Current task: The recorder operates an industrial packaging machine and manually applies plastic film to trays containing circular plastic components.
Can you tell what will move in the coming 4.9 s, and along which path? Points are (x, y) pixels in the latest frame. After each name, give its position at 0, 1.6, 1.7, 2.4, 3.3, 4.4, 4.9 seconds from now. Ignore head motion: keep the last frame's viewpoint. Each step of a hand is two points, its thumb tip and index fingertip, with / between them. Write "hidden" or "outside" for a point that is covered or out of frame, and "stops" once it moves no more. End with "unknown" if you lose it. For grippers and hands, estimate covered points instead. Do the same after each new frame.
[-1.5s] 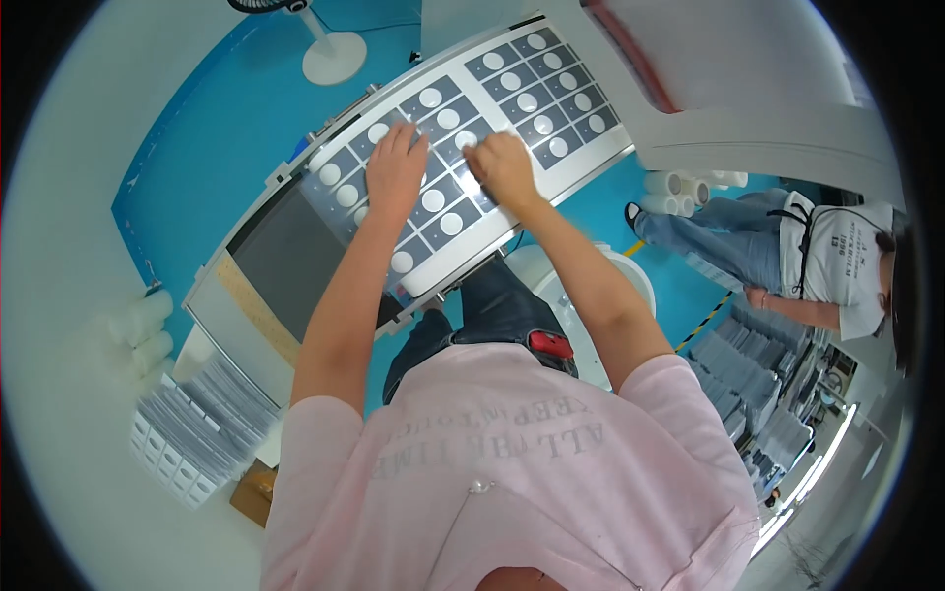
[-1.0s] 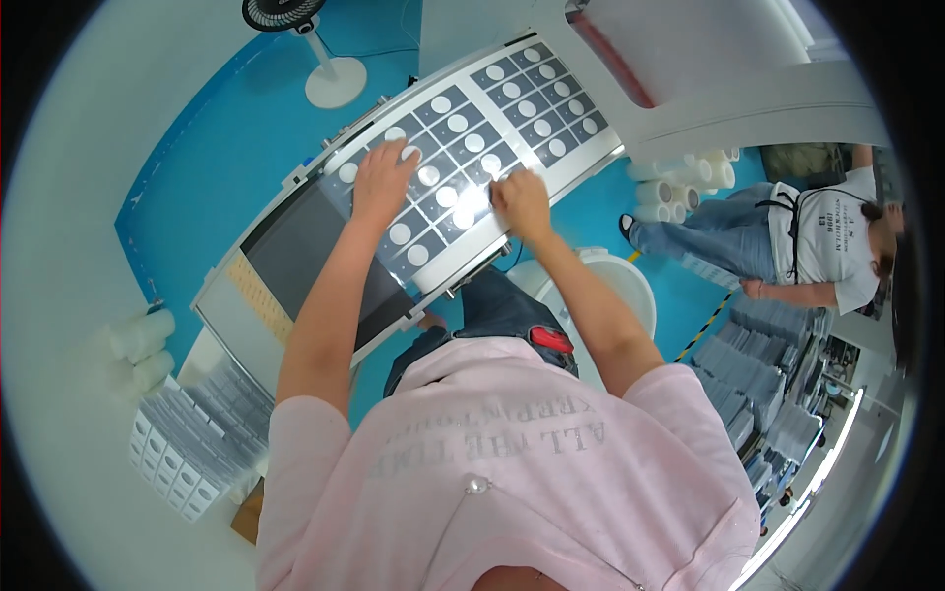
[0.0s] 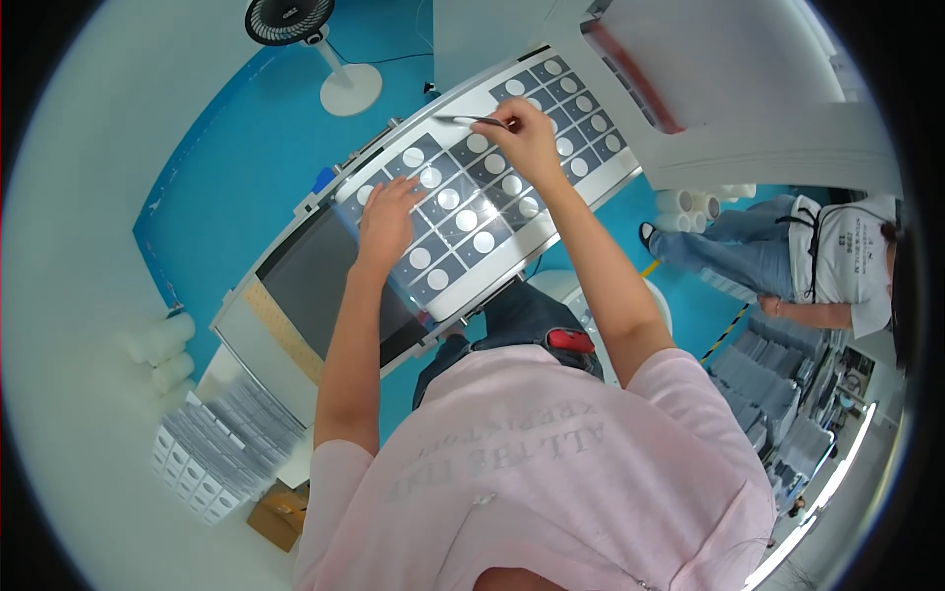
small gray panel with round hole: (475, 121) hidden hidden hidden (528, 375) (441, 311) (414, 318)

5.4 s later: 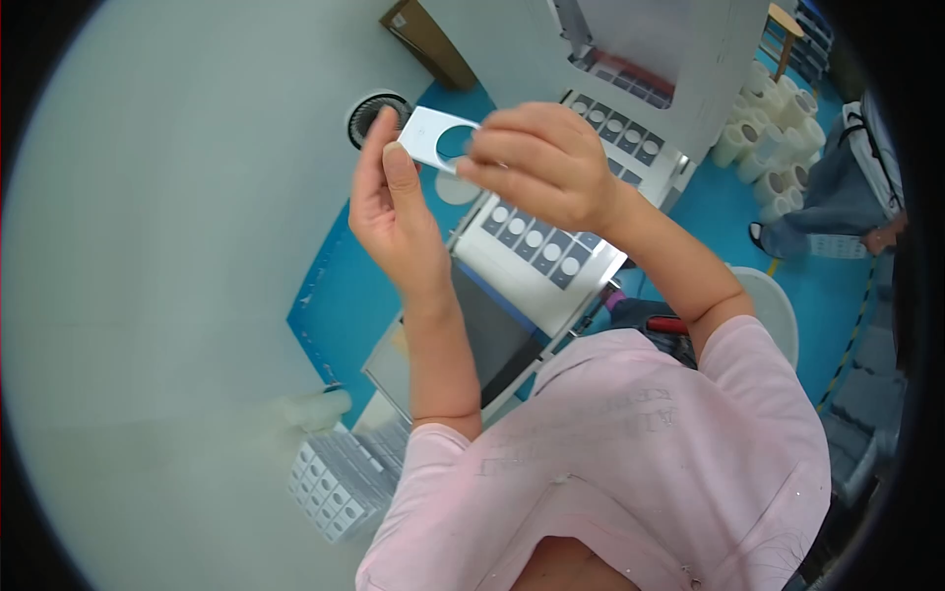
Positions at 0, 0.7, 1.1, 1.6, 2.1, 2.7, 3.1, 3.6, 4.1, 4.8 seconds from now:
clear plastic film: (570, 202) (570, 202) (570, 202) (496, 234) (500, 237) (524, 241) (543, 248) (554, 253) (660, 302) hidden
left hand: (399, 148)/(395, 124) (540, 266)/(538, 259) (530, 244)/(515, 225) (506, 242)/(503, 223) (498, 212)/(498, 201) (546, 206)/(508, 201) (550, 211)/(507, 200) (565, 214)/(517, 200) (555, 216)/(508, 196) (369, 462)/(347, 464)
right hand: (490, 168)/(476, 165) (685, 258)/(685, 235) (604, 197)/(589, 181) (569, 235)/(562, 220) (586, 249)/(575, 235) (571, 268)/(564, 248) (583, 268)/(566, 247) (580, 275)/(577, 257) (720, 293)/(724, 303) (366, 397)/(359, 395)

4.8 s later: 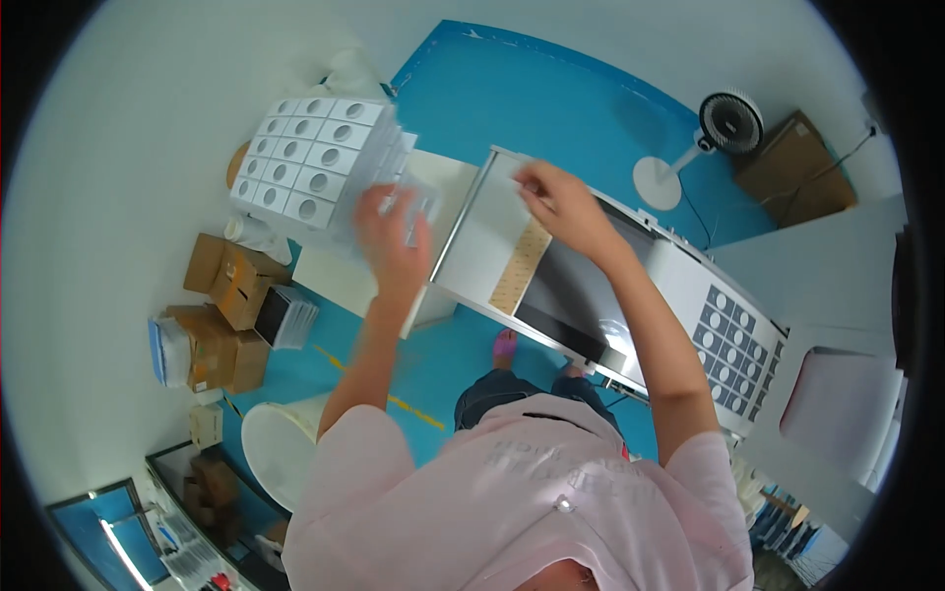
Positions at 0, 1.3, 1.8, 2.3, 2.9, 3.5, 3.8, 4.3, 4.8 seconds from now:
sheet of gray panels with round holes: (307, 157) (363, 153) (392, 195) (384, 187) (381, 183) (582, 277) (667, 322) (651, 338) (637, 330)
left hand: (422, 219)/(412, 192) (375, 227)/(369, 204) (408, 131)/(444, 119) (396, 131)/(434, 115) (391, 139)/(421, 134) (339, 200)/(382, 181) (533, 261)/(563, 278) (572, 293)/(578, 287) (563, 278)/(556, 285)
right hand: (524, 195)/(520, 180) (426, 181)/(398, 144) (432, 200)/(412, 184) (420, 197)/(410, 186) (413, 197)/(404, 188) (648, 300)/(643, 288) (678, 354)/(675, 347) (692, 394)/(684, 386) (673, 357)/(676, 360)

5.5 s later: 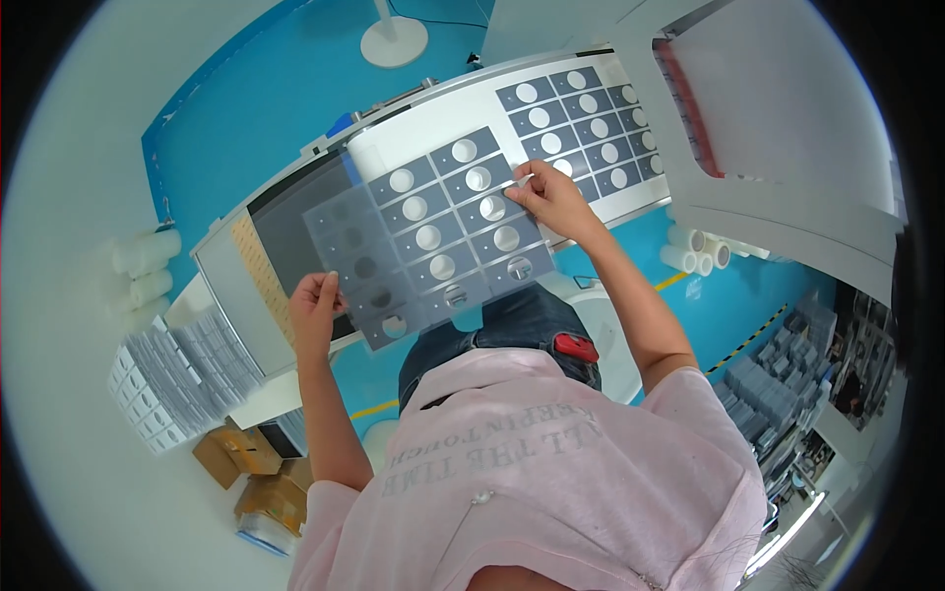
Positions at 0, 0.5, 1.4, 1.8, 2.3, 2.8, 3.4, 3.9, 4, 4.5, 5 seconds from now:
sheet of gray panels with round holes: (428, 236) (427, 198) (424, 191) (423, 189) (425, 189) (434, 187) (444, 174) (454, 153) (452, 154) (430, 170) (436, 190)
left hand: (331, 275)/(335, 283) (335, 240)/(339, 249) (342, 227)/(345, 237) (349, 224)/(348, 237) (345, 220)/(340, 237) (366, 208)/(353, 208) (468, 156)/(471, 118) (463, 156)/(469, 122) (461, 156)/(468, 123) (451, 149)/(456, 135) (444, 174)/(430, 137)
right hand: (509, 193)/(515, 184) (508, 160)/(515, 147) (505, 152)/(511, 139) (506, 144)/(516, 131) (508, 138)/(514, 130) (504, 133)/(516, 132) (498, 141)/(499, 137) (488, 137)/(491, 124) (485, 142)/(484, 126) (486, 147)/(483, 136) (484, 175)/(477, 163)

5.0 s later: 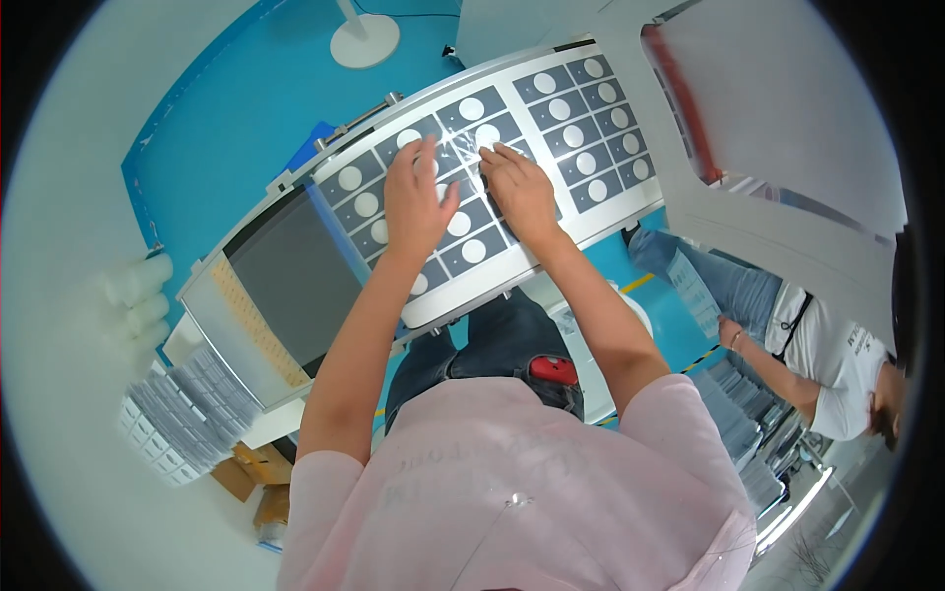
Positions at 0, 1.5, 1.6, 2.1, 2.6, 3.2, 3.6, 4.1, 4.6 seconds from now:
clear plastic film: (447, 185) (450, 199) (440, 206) (446, 214) (443, 236) (425, 246) (437, 250) (428, 297) (421, 347)
left hand: (447, 180)/(430, 140) (418, 185)/(430, 172) (399, 185)/(408, 174) (382, 199)/(373, 164) (363, 200)/(362, 174) (350, 197)/(357, 174) (381, 145)/(379, 139) (449, 217)/(389, 142) (457, 226)/(399, 133)
right hand: (491, 178)/(483, 165) (498, 228)/(499, 218) (470, 245)/(471, 235) (459, 237)/(452, 213) (419, 272)/(417, 250) (420, 262)/(416, 255) (414, 257)/(410, 233) (403, 314)/(393, 292) (420, 385)/(408, 370)

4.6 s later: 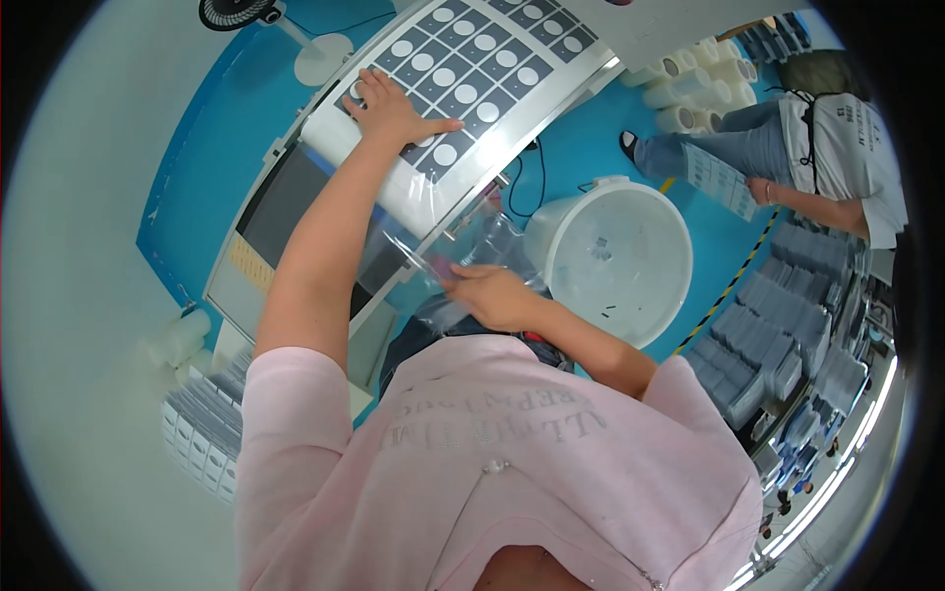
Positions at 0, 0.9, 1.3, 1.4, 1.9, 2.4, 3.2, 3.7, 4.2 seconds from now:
sheet of gray panels with round holes: (199, 453) (199, 453) (200, 455) (198, 462) (208, 472) (332, 223) (337, 204) (337, 210) (330, 205)
left hand: (456, 131)/(376, 72) (241, 391)/(223, 392) (246, 449)/(236, 460) (246, 455)/(236, 465) (233, 486)/(243, 538) (287, 281)/(305, 290) (290, 261)/(307, 268) (356, 163)/(323, 148) (384, 144)/(337, 119)
right hand: (468, 301)/(451, 289) (252, 316)/(238, 318) (175, 397)/(165, 374) (168, 414)/(165, 388) (201, 432)/(185, 443) (360, 138)/(380, 134) (357, 129)/(375, 117) (365, 112)/(376, 105) (362, 134)/(360, 127)

